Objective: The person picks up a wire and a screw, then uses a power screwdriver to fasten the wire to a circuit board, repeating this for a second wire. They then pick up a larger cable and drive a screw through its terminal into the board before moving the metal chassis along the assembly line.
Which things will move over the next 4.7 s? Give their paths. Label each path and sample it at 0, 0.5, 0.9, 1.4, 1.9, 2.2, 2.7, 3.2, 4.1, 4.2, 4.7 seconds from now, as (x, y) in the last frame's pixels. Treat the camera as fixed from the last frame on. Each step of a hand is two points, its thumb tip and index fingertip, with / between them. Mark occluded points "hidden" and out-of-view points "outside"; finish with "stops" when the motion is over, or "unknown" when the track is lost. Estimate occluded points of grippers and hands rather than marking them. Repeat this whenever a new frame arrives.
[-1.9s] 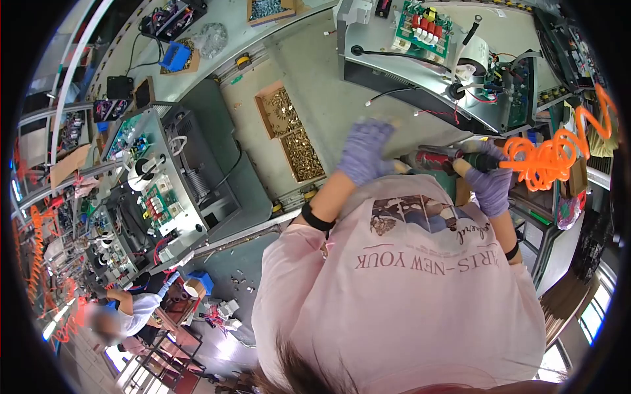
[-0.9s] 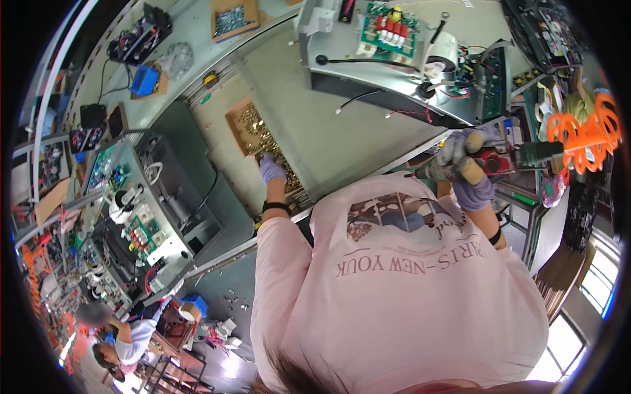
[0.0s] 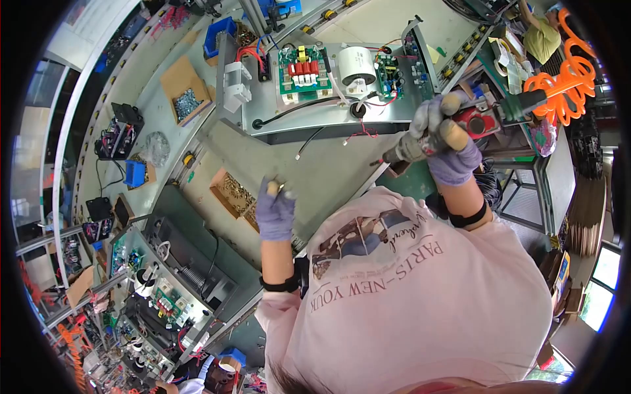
red and grey power screwdriver: (456, 132) (466, 109) (457, 107) (460, 104) (456, 96) (450, 88) (337, 42) (313, 39) (276, 34) (273, 32) (352, 45)
white sleeved wire: (337, 87) (337, 87) (337, 87) (337, 87) (337, 87) (340, 90) (322, 113) (319, 105) (317, 104) (318, 105) (298, 115)
small brass screw: (281, 187) (354, 135) (357, 137) (354, 128) hidden hidden hidden hidden hidden hidden hidden
left hand: (272, 186)/(272, 172) (340, 140)/(349, 133) (350, 138)/(350, 130) (341, 125)/(351, 125) (330, 111)/(338, 110) (328, 73)/(323, 67) (295, 101)/(291, 111) (296, 102)/(293, 109) (295, 104)/(293, 108) (297, 105)/(294, 109) (295, 130)/(286, 118)
right hand: (451, 129)/(447, 106) (477, 95)/(475, 77) (459, 95)/(456, 75) (468, 92)/(463, 76) (462, 86)/(459, 69) (457, 76)/(457, 59) (311, 41)/(320, 25) (289, 42)/(295, 29) (253, 54)/(260, 42) (252, 54)/(259, 43) (316, 54)/(326, 25)

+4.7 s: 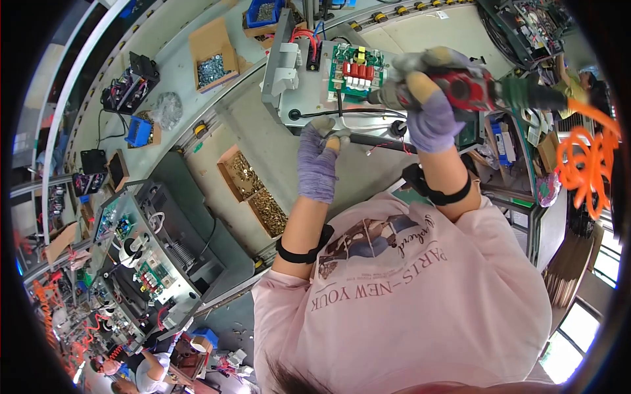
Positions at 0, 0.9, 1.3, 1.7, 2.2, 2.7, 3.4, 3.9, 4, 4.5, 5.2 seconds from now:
red and grey power screwdriver: (454, 91) (514, 178) (522, 176) (521, 153) (459, 81) (440, 67) (408, 45) (470, 80) (498, 115) (535, 208) (471, 160)
white sleeved wire: hidden (414, 129) (412, 122) (384, 119) (382, 133) (383, 133) (382, 135) (383, 129) stops
small brass screw: hidden (406, 152) (439, 151) (442, 119) (395, 89) hidden hidden hidden hidden hidden hidden
left hand: (339, 135)/(331, 120) (397, 149)/(391, 136) (406, 131)/(401, 109) (378, 97)/(378, 98) (374, 109)/(381, 110) (376, 111)/(380, 113) (376, 111)/(385, 115) (371, 150)/(367, 148) (389, 153)/(387, 150) (382, 32)/(384, 55) (273, 45)/(285, 20)
right hand: (415, 82)/(434, 57) (521, 177)/(530, 155) (533, 174)/(544, 158) (524, 144)/(537, 132) (439, 70)/(453, 62) (412, 62)/(424, 51) (374, 53)/(385, 44) (438, 71)/(455, 57) (471, 100)/(488, 84) (525, 196)/(539, 187) (455, 161)/(463, 151)

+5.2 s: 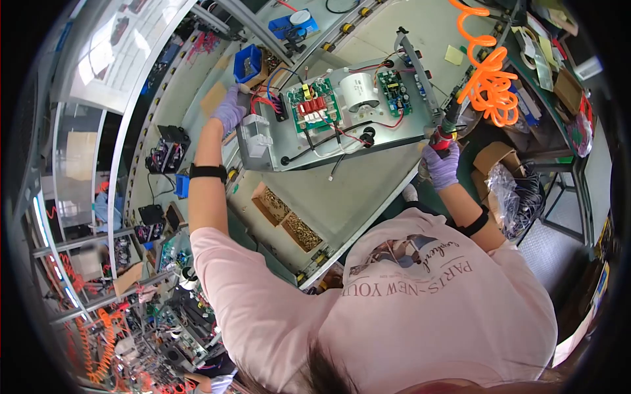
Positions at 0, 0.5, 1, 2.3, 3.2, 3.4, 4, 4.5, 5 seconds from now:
red and grey power screwdriver: (442, 141) (341, 57) (418, 106) (338, 270) (355, 219) (362, 210) (376, 218) (397, 233) (395, 253)
metal chassis with circuit boards: (335, 110) (299, 148) (281, 158) (323, 126) stops
left hand: (243, 111)/(245, 89) (285, 234)/(254, 214) (347, 203)/(326, 207) (295, 250)/(277, 239) (303, 230)/(298, 223) (303, 233)/(294, 224) (297, 229)/(295, 225) (286, 219)/(286, 212) (336, 204)/(346, 199)
right hand: (422, 147)/(431, 134) (333, 70)/(338, 62) (408, 116)/(406, 101) (343, 293)/(348, 267) (358, 231)/(366, 218) (364, 222)/(370, 209) (378, 232)/(386, 218) (392, 254)/(397, 240) (389, 276)/(392, 253)

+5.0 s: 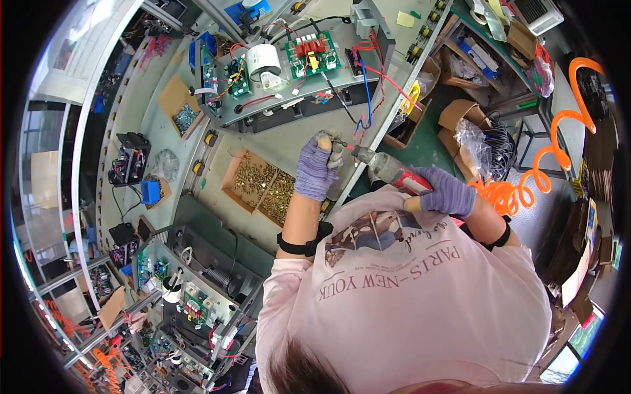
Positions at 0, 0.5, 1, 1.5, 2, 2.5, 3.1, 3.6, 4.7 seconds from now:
red and grey power screwdriver: (406, 179) (406, 180) (440, 155) (447, 165) (436, 166) (399, 135) (400, 156) (382, 196) (299, 131)
red cable with ring terminal: (392, 83) (392, 83) (392, 83) (393, 108) (328, 100) (367, 111) (334, 109) (334, 117) (316, 86)
small brass screw: (332, 141) (340, 143) (404, 91) (420, 96) (404, 98) hidden hidden (313, 155) hidden
left hand: (323, 138)/(333, 135) (336, 140)/(335, 134) (372, 98)/(371, 99) (370, 74)/(363, 75) (316, 126)/(311, 123) (379, 160)/(376, 142) (306, 157)/(310, 152) (301, 155)/(301, 147) (269, 79)/(271, 85)
right hand: (409, 206)/(401, 184) (410, 207)/(400, 189) (438, 183)/(433, 175) (444, 187)/(440, 186) (434, 186)/(429, 179) (405, 164)/(392, 139) (407, 186)/(399, 172) (385, 224)/(379, 203) (289, 155)/(311, 140)

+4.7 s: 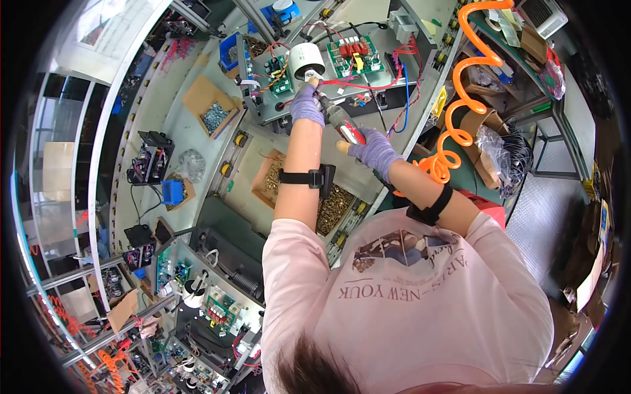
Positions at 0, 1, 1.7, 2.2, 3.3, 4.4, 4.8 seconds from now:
red and grey power screwdriver: (347, 128) (340, 125) (339, 114) (332, 109) (360, 137) (395, 161) (403, 167)
red cable with ring terminal: (360, 86) (358, 82) (364, 64) stops
left hand: (314, 77)/(315, 83) (328, 75)/(305, 71) (328, 66)/(311, 35) (330, 66)/(311, 33) (332, 62)/(310, 30) (306, 81)/(302, 75) (290, 104)/(288, 98)
right hand: (339, 150)/(356, 138) (327, 133)/(337, 135) (328, 120)/(333, 127) (325, 108)/(326, 120) (350, 125)/(352, 136) (391, 164)/(394, 171) (398, 171)/(399, 175)

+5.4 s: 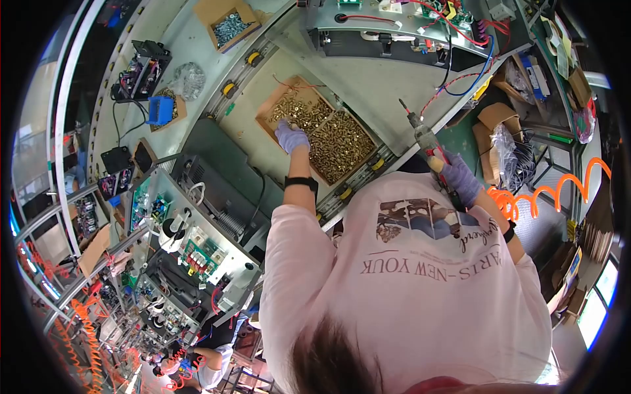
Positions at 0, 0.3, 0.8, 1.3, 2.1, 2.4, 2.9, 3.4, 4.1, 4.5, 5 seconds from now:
red and grey power screwdriver: (435, 156) (435, 157) (434, 157) (433, 151) (429, 155) (429, 151) (449, 131) (456, 119) (438, 100) (445, 101) (419, 78)
red cable with ring terminal: (449, 25) (449, 25) (449, 25) (449, 25) (449, 25) (449, 25) (449, 25) (445, 28) (448, 37) (451, 39) (446, 36)
left hand: (297, 126)/(284, 119) (297, 124)/(288, 122) (297, 129)/(294, 130) (289, 114)/(283, 107) (360, 91)/(357, 72) (371, 92)/(361, 67) (389, 35)/(387, 34) (392, 4)/(389, 5) (391, 21)/(394, 16) (394, 25)/(397, 17) (399, 8)/(393, 8)
right hand: (430, 161)/(431, 160) (431, 162)/(432, 165) (427, 162)/(429, 168) (428, 163)/(430, 163) (430, 181)/(426, 162) (432, 175)/(423, 158) (448, 147)/(437, 136) (458, 128)/(444, 128) (438, 101)/(426, 110) (461, 102)/(430, 111) (411, 84)/(415, 88)

